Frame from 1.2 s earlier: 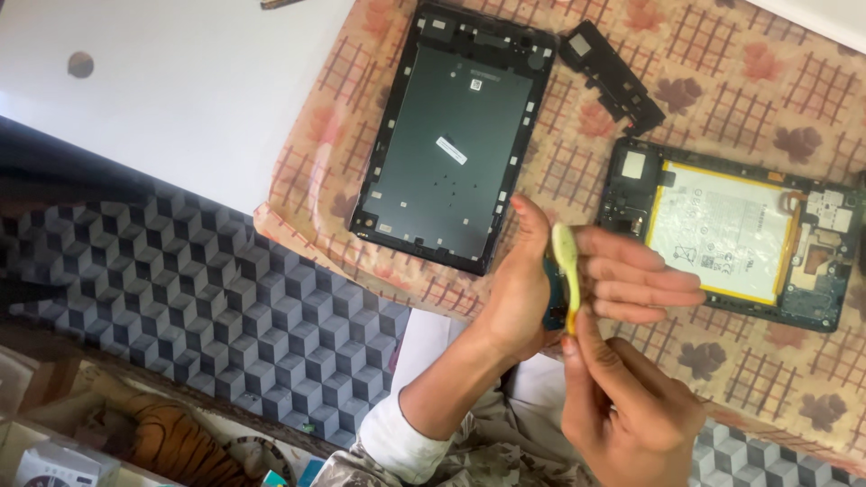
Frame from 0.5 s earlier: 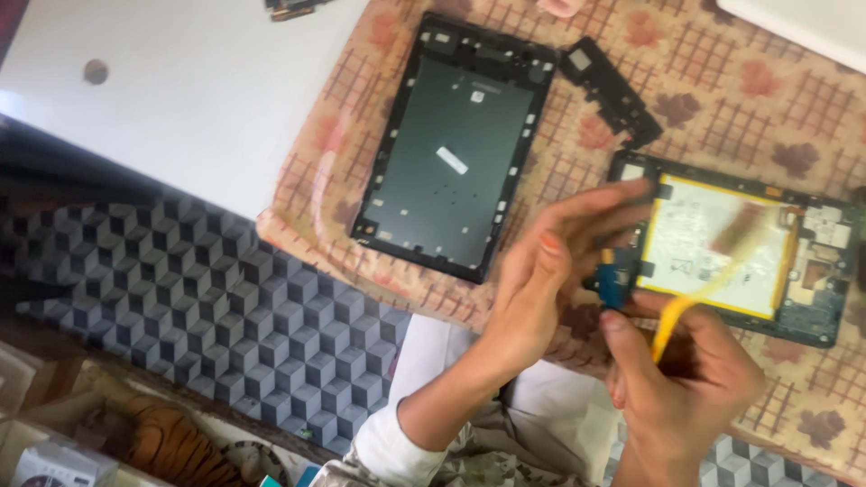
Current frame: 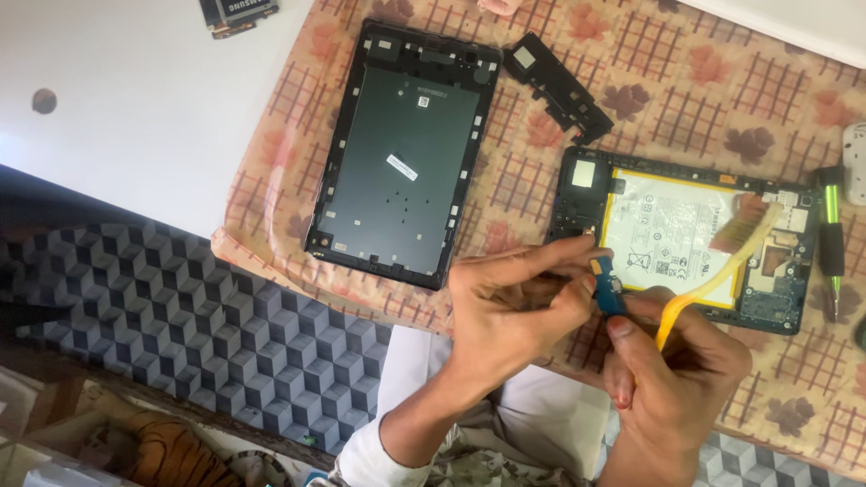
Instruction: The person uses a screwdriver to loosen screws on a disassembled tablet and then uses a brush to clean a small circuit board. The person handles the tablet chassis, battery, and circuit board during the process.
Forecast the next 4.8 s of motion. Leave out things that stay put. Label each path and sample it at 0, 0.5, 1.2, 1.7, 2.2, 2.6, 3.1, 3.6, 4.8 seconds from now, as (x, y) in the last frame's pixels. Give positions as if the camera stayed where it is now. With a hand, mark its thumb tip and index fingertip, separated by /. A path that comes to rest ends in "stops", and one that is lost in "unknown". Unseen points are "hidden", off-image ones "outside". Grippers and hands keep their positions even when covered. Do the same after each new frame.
yellow toothbrush: (681, 302) (634, 299) (635, 295) (637, 295) (634, 295) (631, 294) (649, 292) (627, 291) (625, 282)
small blue circuit board: (608, 288) (599, 282) (600, 279) (601, 278) (602, 280) (598, 282) (590, 289) (587, 283) (578, 284)
left hand: (581, 281)/(586, 239) (579, 277)/(594, 257) (580, 278)/(592, 255) (584, 274)/(596, 252) (582, 275)/(596, 255) (581, 271)/(593, 255) (587, 276)/(614, 257) (581, 270)/(597, 245) (574, 260)/(584, 243)
right hand: (619, 323)/(627, 308) (580, 315)/(595, 299) (585, 314)/(597, 295) (585, 313)/(597, 296) (586, 312)/(594, 297) (584, 314)/(596, 298) (599, 310)/(604, 301) (626, 317)/(632, 292) (577, 311)/(594, 285)

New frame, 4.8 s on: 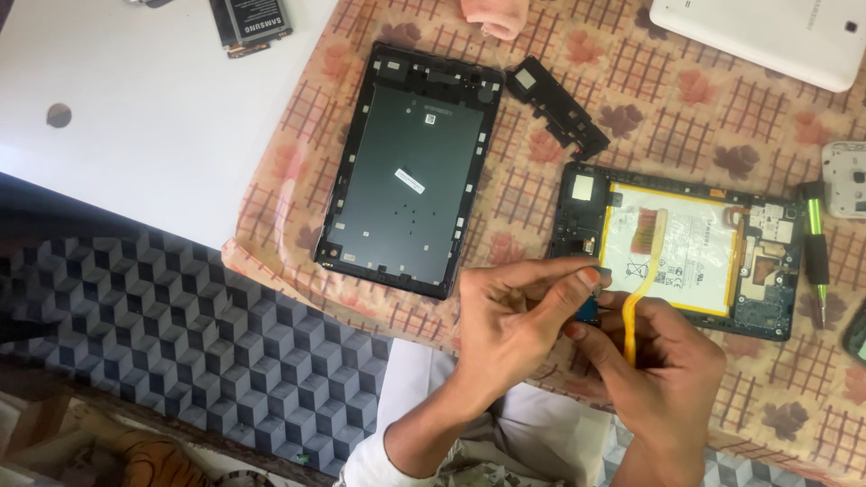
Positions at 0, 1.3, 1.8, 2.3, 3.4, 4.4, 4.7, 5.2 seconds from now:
yellow toothbrush: (632, 300) (563, 359) (606, 310) (598, 289) (528, 326) (542, 368) (529, 346) (535, 343)
small blue circuit board: (587, 300) (562, 290) (541, 281) (537, 280) (509, 317) (499, 304) (505, 328) (502, 319)
left hand: (584, 276)/(594, 261) (543, 272)/(556, 242) (515, 263)/(535, 215) (503, 259)/(545, 229) (460, 222)/(581, 290) (436, 218)/(537, 311) (429, 221)/(526, 310) (440, 223)/(527, 301)
right hand: (585, 328)/(602, 303) (586, 385)/(589, 380) (617, 344)/(612, 346) (553, 322)/(575, 290) (548, 357)/(560, 352) (561, 398)/(571, 415) (551, 378)/(563, 392) (556, 374)/(571, 393)

